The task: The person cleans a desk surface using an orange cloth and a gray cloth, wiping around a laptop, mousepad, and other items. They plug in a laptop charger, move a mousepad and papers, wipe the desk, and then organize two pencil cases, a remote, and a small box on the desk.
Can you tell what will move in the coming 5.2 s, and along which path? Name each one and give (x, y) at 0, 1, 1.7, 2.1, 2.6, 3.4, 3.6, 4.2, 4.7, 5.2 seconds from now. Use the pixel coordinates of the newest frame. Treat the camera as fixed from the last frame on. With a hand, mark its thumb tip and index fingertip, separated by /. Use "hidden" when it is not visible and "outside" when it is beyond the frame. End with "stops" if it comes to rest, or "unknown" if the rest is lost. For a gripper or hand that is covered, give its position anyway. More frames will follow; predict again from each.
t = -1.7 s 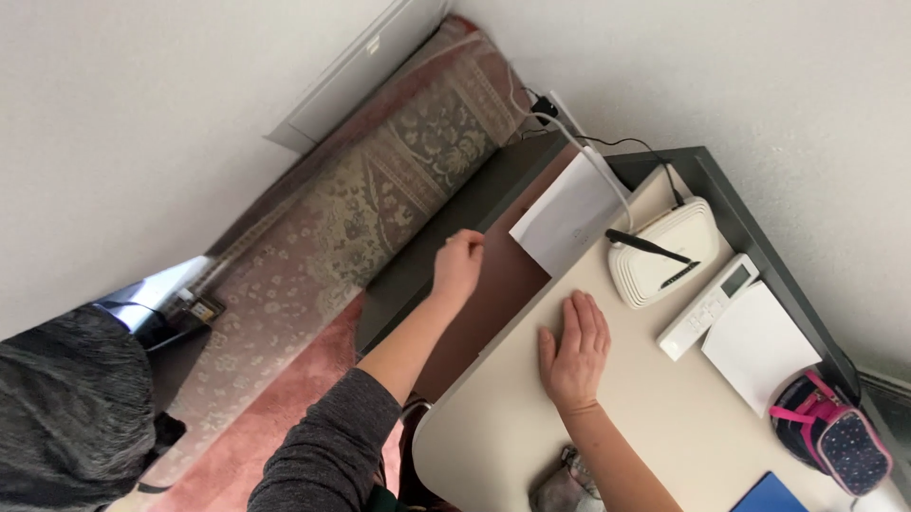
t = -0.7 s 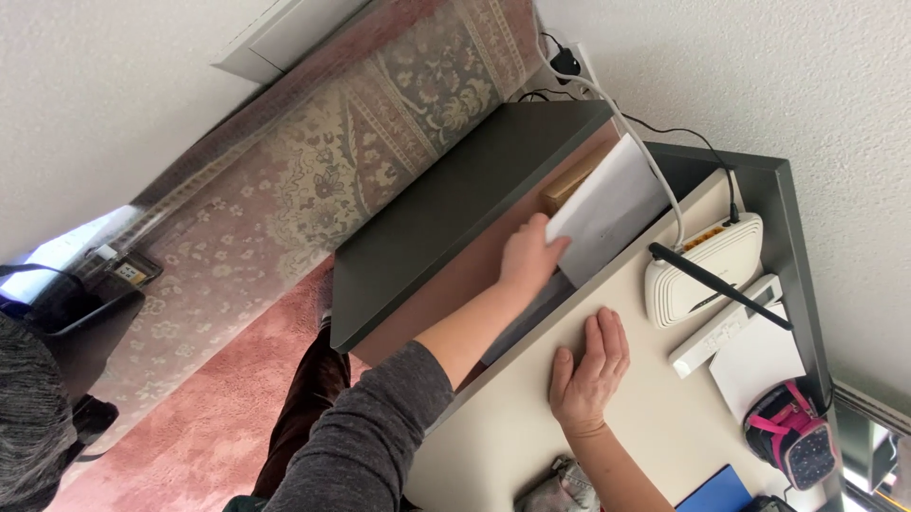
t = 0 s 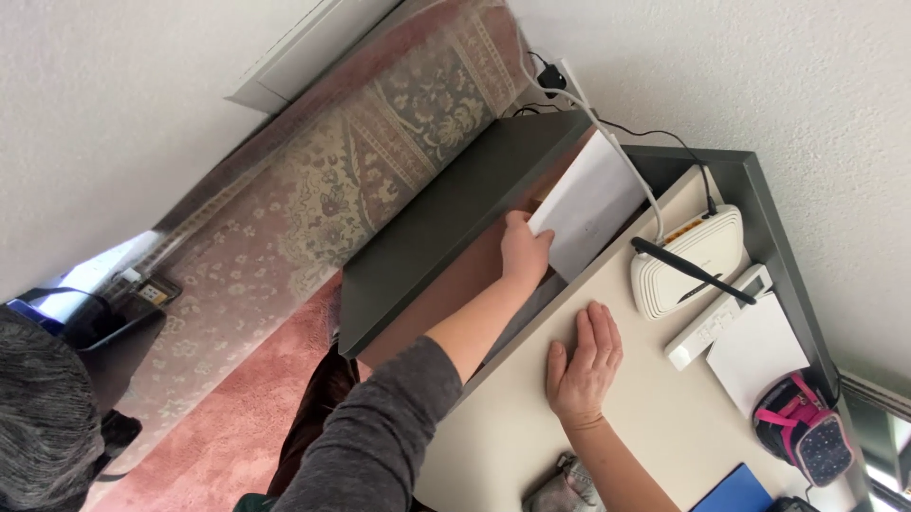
folded white papers: (588, 203) (599, 197) (490, 236) (545, 419) outside outside outside (743, 492) (690, 443) (687, 453)
small brown cardboard box: (541, 196) hidden (586, 277) (687, 503) outside outside outside outside outside outside
left hand: (550, 229)/(541, 221) (588, 208)/(540, 199) (486, 244)/(442, 233) (537, 430)/(465, 372) outside outside outside/(691, 486) (717, 502)/(694, 470) (664, 454)/(642, 431) (660, 462)/(635, 431)
right hand: (563, 342)/(585, 315) (558, 340)/(588, 312) (558, 346)/(590, 321) (548, 337)/(577, 314) outside outside outside outside outside outside

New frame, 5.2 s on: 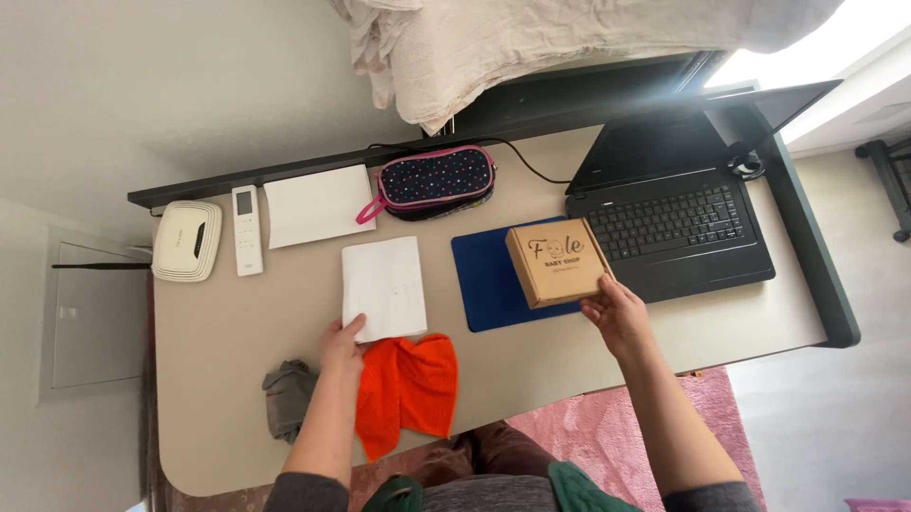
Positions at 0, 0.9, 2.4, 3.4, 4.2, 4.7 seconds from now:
folded white papers: (384, 287) (458, 317) (737, 201) (736, 250) (788, 261) outside
small brown cardboard box: (559, 262) (507, 318) (776, 232) (788, 284) (831, 309) outside
open black laptop: (669, 206) (669, 206) (635, 214) (641, 253) (652, 252) (692, 257)
left hand: (366, 314)/(349, 316) (467, 363)/(471, 308) (562, 240)/(552, 237) (573, 283)/(560, 278) (626, 281)/(599, 272) (744, 192)/(732, 188)
right hand: (603, 278)/(596, 281) (550, 340)/(544, 342) (797, 222)/(785, 225) (810, 273)/(795, 271) (867, 306)/(857, 292) outside

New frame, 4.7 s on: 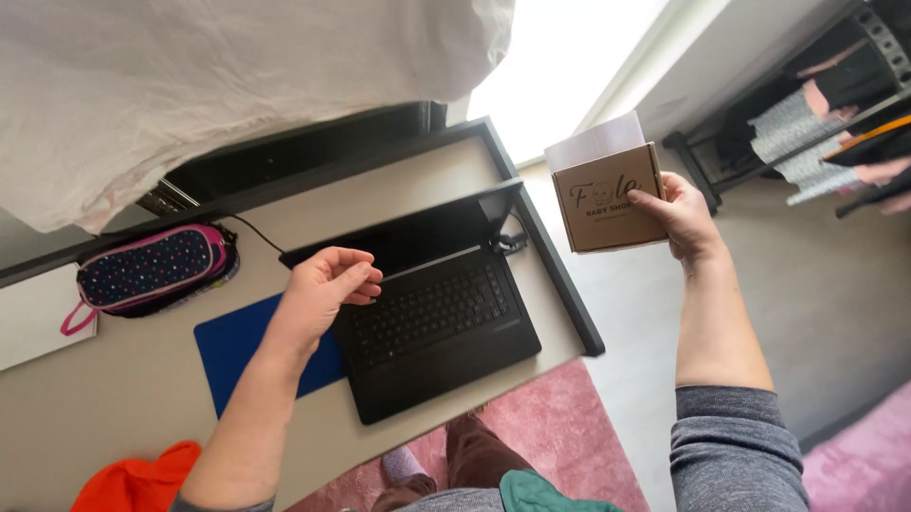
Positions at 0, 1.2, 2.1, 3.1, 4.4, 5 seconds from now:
folded white papers: (598, 145) (412, 177) (440, 205) (421, 184) stops
small brown cardboard box: (611, 199) (457, 155) (495, 126) (481, 170) (466, 166) (463, 159)
left hand: (368, 265)/(370, 258) (427, 153)/(389, 152) (408, 206)/(402, 213) (426, 148)/(416, 184) (439, 187)/(430, 185) (424, 174)/(412, 187)
right hand: (623, 194)/(634, 181) (443, 135)/(436, 140) (499, 95)/(491, 97) (513, 146)/(517, 158) (503, 188)/(504, 183) (512, 188)/(511, 183)

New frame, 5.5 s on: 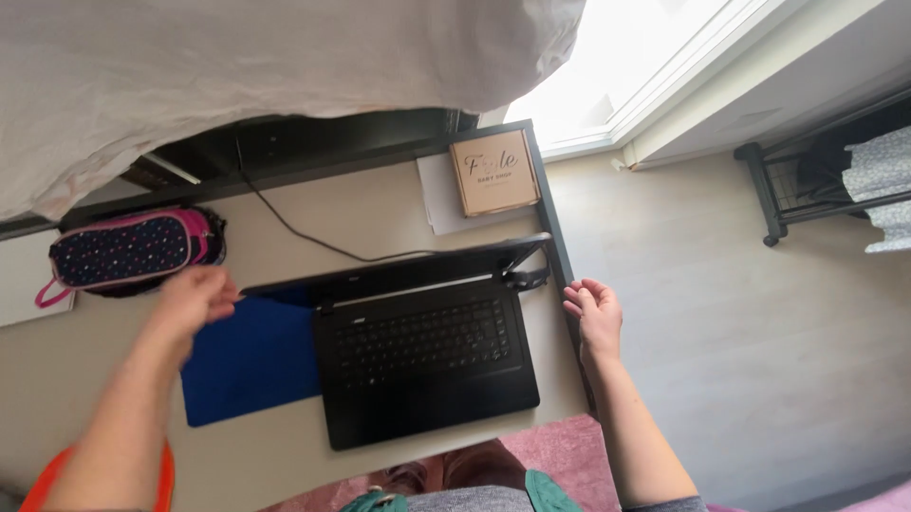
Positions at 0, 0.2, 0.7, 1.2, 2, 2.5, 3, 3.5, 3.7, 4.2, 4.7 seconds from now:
open black laptop: (421, 334) (421, 334) (420, 317) (418, 316) (456, 297) (457, 301) (457, 298) (431, 330) (430, 320) stops
blue mousepad: (253, 358) (253, 358) (253, 358) (253, 358) (242, 343) (225, 374) (209, 398) (231, 402) stops
left hand: (230, 281)/(239, 283) (253, 357)/(259, 354) (314, 383)/(321, 378) (326, 387)/(323, 380) (199, 378)/(182, 380) (193, 411)/(182, 396) (178, 434)/(156, 419) (330, 381)/(337, 372) (330, 375)/(334, 368) (319, 378)/(323, 370) (293, 391)/(298, 377)
right hand: (580, 289)/(580, 285) (567, 315)/(562, 309) (535, 320)/(533, 321) (539, 324)/(539, 325) (553, 319)/(555, 322) (552, 318)/(554, 323) (554, 317)/(556, 320) (551, 319)/(551, 318) (548, 318)/(549, 317) (537, 311)/(536, 310) (532, 322)/(526, 325)

